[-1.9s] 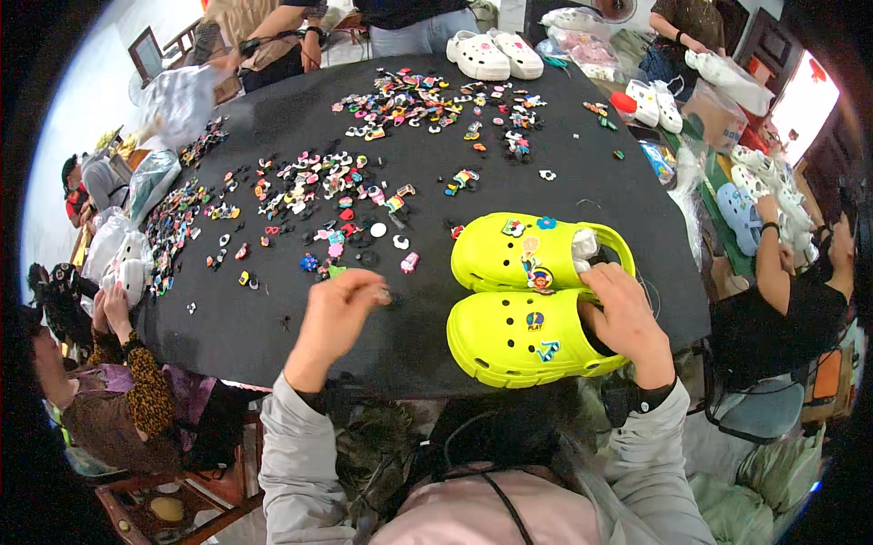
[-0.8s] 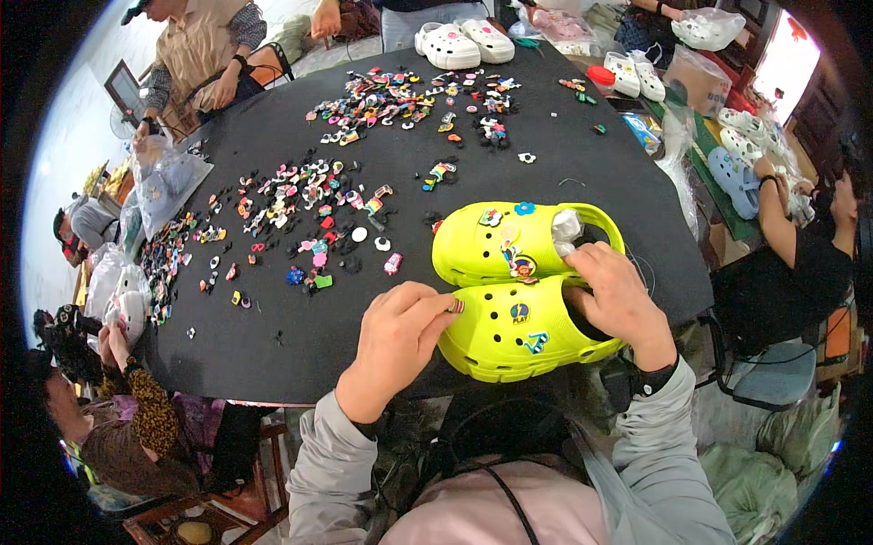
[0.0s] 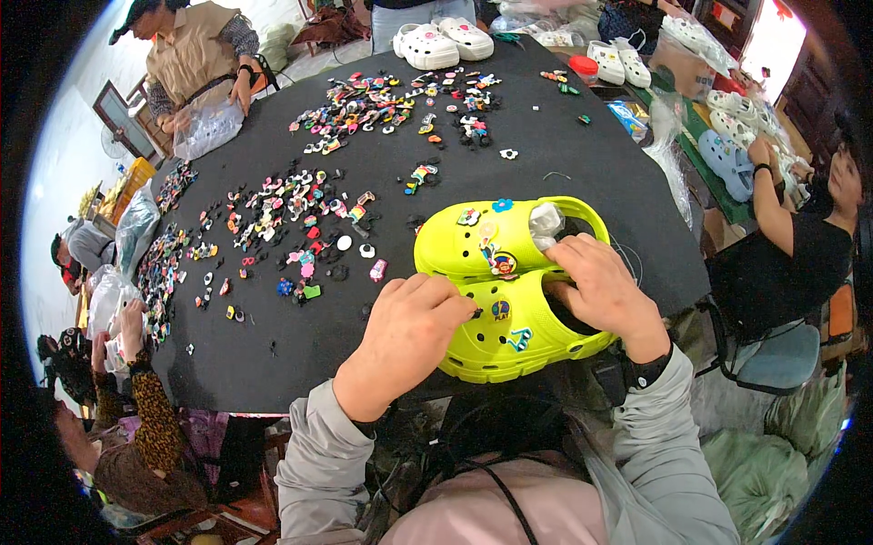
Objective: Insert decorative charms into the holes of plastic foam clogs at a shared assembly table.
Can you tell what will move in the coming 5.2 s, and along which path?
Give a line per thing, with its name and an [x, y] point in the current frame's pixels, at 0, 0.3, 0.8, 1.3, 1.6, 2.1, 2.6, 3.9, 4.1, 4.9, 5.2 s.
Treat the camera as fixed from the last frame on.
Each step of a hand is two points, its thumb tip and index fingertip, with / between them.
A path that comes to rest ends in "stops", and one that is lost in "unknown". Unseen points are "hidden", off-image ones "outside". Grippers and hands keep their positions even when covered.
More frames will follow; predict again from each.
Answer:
small light blue charm: [299, 292] [299, 292] [299, 292] [299, 292] [299, 292] [299, 292] [299, 292] [299, 292] [305, 296] [311, 305] [362, 340]
left hand: [460, 316]/[465, 311] [464, 329]/[471, 321] [473, 320]/[473, 313] [451, 344]/[475, 321] [463, 338]/[475, 314] [295, 288]/[297, 279] [285, 289]/[287, 282] [294, 286]/[293, 285] [307, 289]/[304, 287] [310, 294]/[322, 298] [363, 328]/[376, 325]
right hand: [555, 286]/[550, 255] [556, 286]/[550, 255] [560, 283]/[551, 272] [559, 285]/[552, 268] [558, 281]/[550, 263] [564, 284]/[556, 261] [572, 282]/[565, 261] [578, 285]/[567, 262] [575, 284]/[568, 262] [577, 284]/[568, 261] [568, 285]/[560, 264]

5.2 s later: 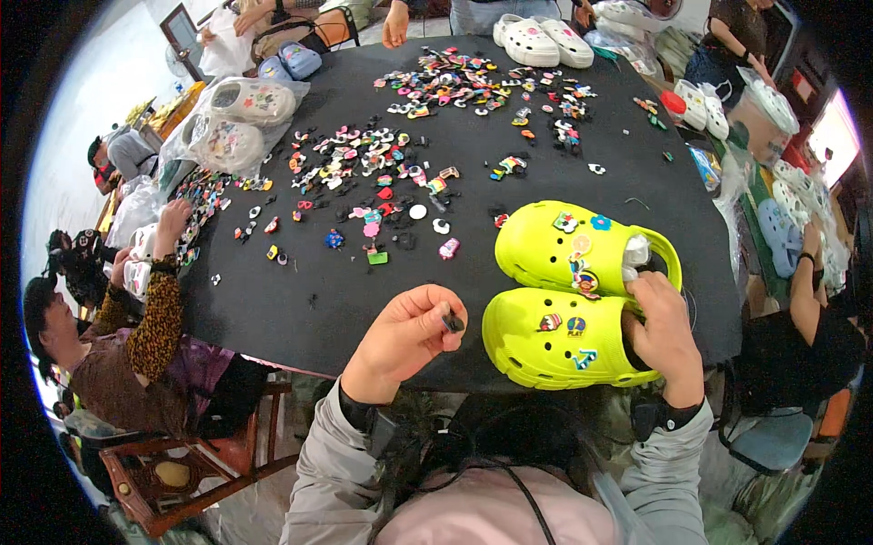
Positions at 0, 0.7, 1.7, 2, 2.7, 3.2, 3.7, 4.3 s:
small light blue charm: [453, 322] [533, 261] [558, 260] [563, 260] [554, 254] [566, 247] [568, 258] hidden
left hand: [436, 306]/[448, 306] [520, 250]/[518, 252] [525, 256]/[539, 249] [526, 266]/[545, 249] [523, 262]/[534, 245] [531, 249]/[540, 238] [530, 266]/[538, 262] [540, 250]/[541, 250]
right hand: [630, 312]/[631, 291] [628, 318]/[627, 295] [621, 319]/[622, 296] [621, 318]/[624, 298] [618, 319]/[623, 298] [618, 318]/[623, 301] [618, 318]/[623, 297] [618, 318]/[616, 303]

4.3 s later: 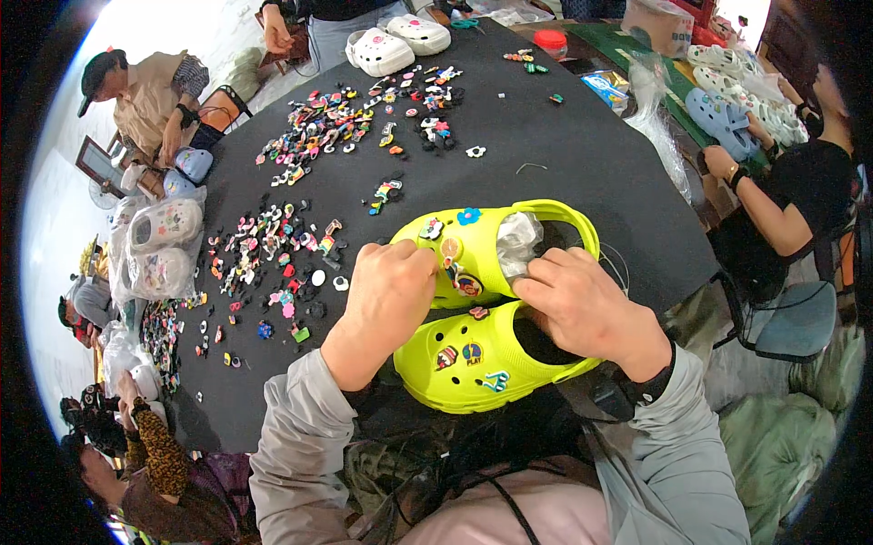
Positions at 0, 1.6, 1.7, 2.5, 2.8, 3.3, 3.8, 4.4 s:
pair of lime green clogs: [490, 302] [692, 159] [684, 161] stops
green woven sack: hidden hidden hidden [373, 467] [373, 467] [373, 467] [378, 494] [395, 470]
left hand: [428, 274]/[427, 273] [418, 380]/[409, 362] [418, 380]/[409, 362] [436, 367]/[429, 357] [448, 372]/[439, 363] [334, 520]/[335, 518] [429, 518]/[424, 518] [442, 471]/[432, 471]
right hand: [539, 308]/[528, 295] [702, 176]/[709, 166] [696, 177]/[702, 167] [557, 327]/[553, 294] [542, 325]/[539, 296] [549, 286]/[544, 262] [423, 421]/[386, 406] [401, 419]/[339, 407]

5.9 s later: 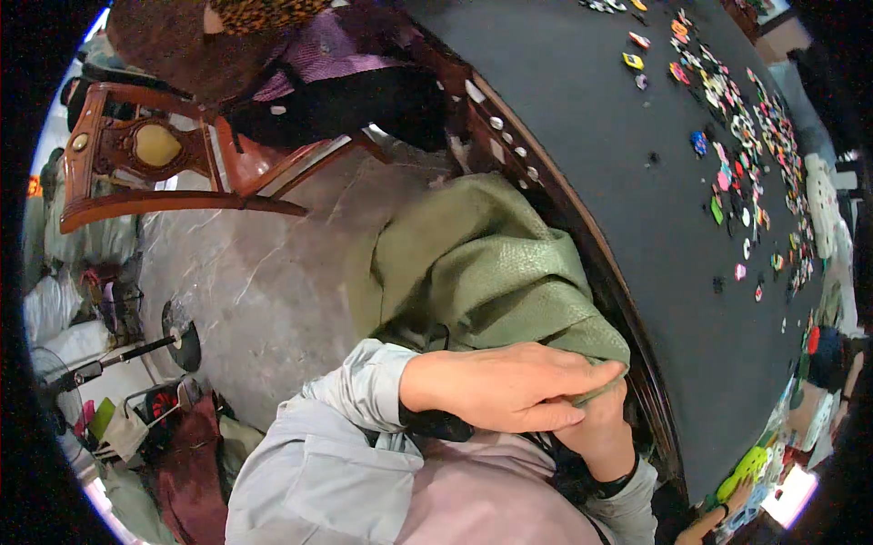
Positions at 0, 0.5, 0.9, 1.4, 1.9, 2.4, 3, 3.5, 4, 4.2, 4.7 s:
green woven sack: [484, 272] [491, 283] [509, 270] [533, 290] [565, 321] [565, 322] [527, 299] [487, 276] [467, 358] [471, 347] [506, 323]
pair of white clogs: hidden hidden hidden hidden hidden hidden hidden [499, 356] [452, 295] [447, 297] [308, 251]
clear plastic bag: hidden hidden hidden hidden hidden hidden hidden [487, 352] [440, 285] [437, 290] [297, 248]
left hand: [580, 411]/[628, 349] [511, 340]/[521, 325] [490, 307]/[506, 292] [484, 308]/[501, 293] [498, 317]/[516, 302] [502, 314]/[521, 296] unknown
right hand: [535, 398]/[548, 365] [586, 431]/[604, 401] [652, 422]/[681, 408] [731, 455]/[736, 403] [728, 442]/[749, 435] [657, 489]/[696, 465] [604, 351]/[641, 311] [604, 291]/[609, 286] [563, 351]/[577, 305] [527, 411]/[534, 387] [529, 398]/[534, 389]

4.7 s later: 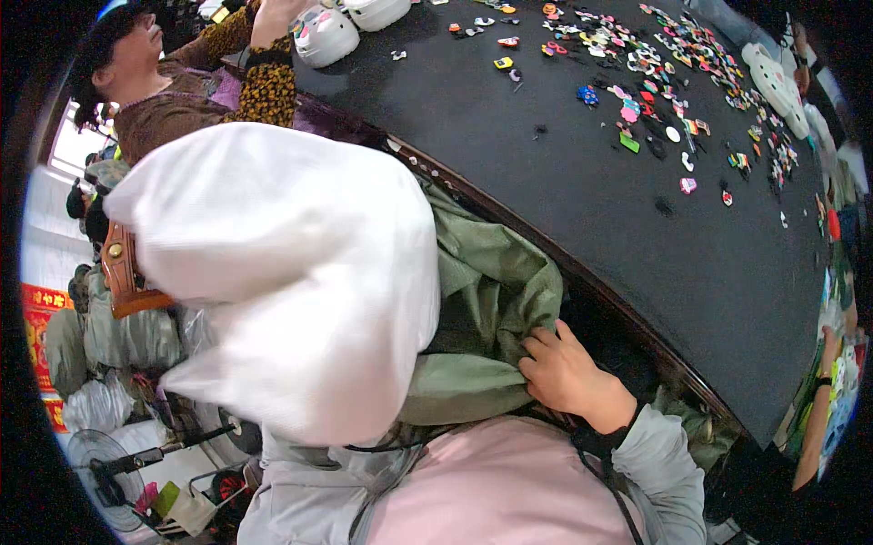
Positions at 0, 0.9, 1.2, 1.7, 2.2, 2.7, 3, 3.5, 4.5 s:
green woven sack: [484, 313] [492, 298] [504, 300] [534, 339] [639, 429] [674, 498] [724, 533] hidden hidden
pair of white clogs: [300, 279] [579, 52] [640, 102] stops
clear plastic bag: [293, 279] [570, 48] [639, 101] stops
left hand: [342, 314]/[361, 288] [513, 49]/[526, 50] [528, 128]/[514, 77] [509, 396]/[539, 366] [654, 403]/[693, 395] [683, 396]/[709, 363] [693, 365]/[699, 353] [697, 466]/[697, 464] [599, 249]/[598, 217]
right hand: [530, 376]/[530, 366] [588, 409]/[593, 401] [597, 418]/[606, 408] [553, 436]/[571, 429] [659, 447]/[693, 423] outside unknown

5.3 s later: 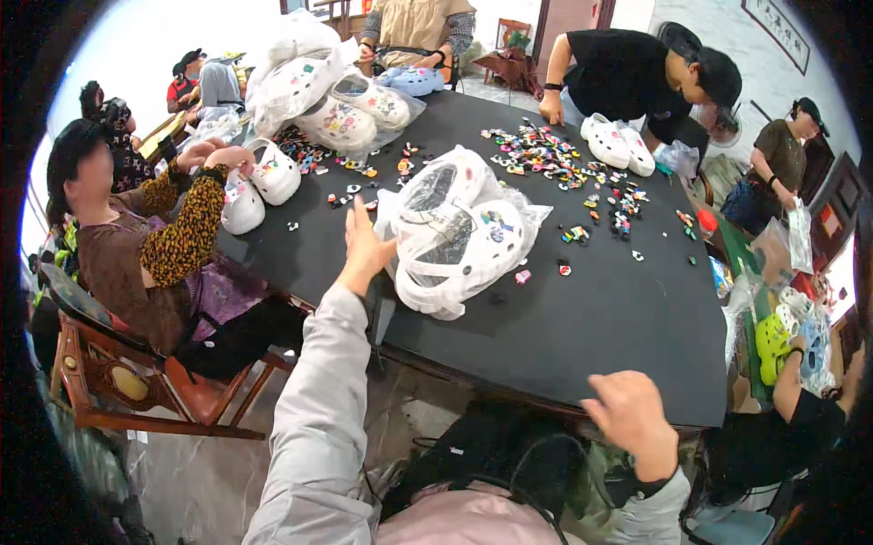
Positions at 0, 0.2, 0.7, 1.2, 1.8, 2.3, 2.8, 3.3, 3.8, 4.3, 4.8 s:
pair of white clogs: [457, 234] [461, 234] [540, 276] [484, 302] [496, 305] [502, 313] [563, 355] [648, 434] [702, 428] [736, 360] [633, 338]
clear plastic bag: [457, 234] [461, 234] [536, 275] [484, 301] [503, 306] [506, 313] [565, 351] [622, 383] [435, 219] [452, 281] [466, 277]
left hand: [401, 235]/[366, 205] [407, 233]/[387, 207] [491, 294]/[482, 277] [490, 403]/[491, 388] [426, 279]/[420, 260] [418, 274]/[418, 261] [454, 254]/[461, 230] [533, 198]/[531, 205] [294, 200]/[313, 202] [340, 209]/[329, 203] [323, 237]/[317, 222]
right hand: [586, 408]/[595, 387] [531, 424]/[539, 405] [523, 358]/[527, 329] [547, 340]/[566, 347] [531, 345]/[547, 303] [524, 338]/[541, 316] [592, 393]/[595, 376] [680, 485]/[689, 472] [712, 472]/[719, 461] [763, 407]/[777, 390] [663, 344]/[669, 326]

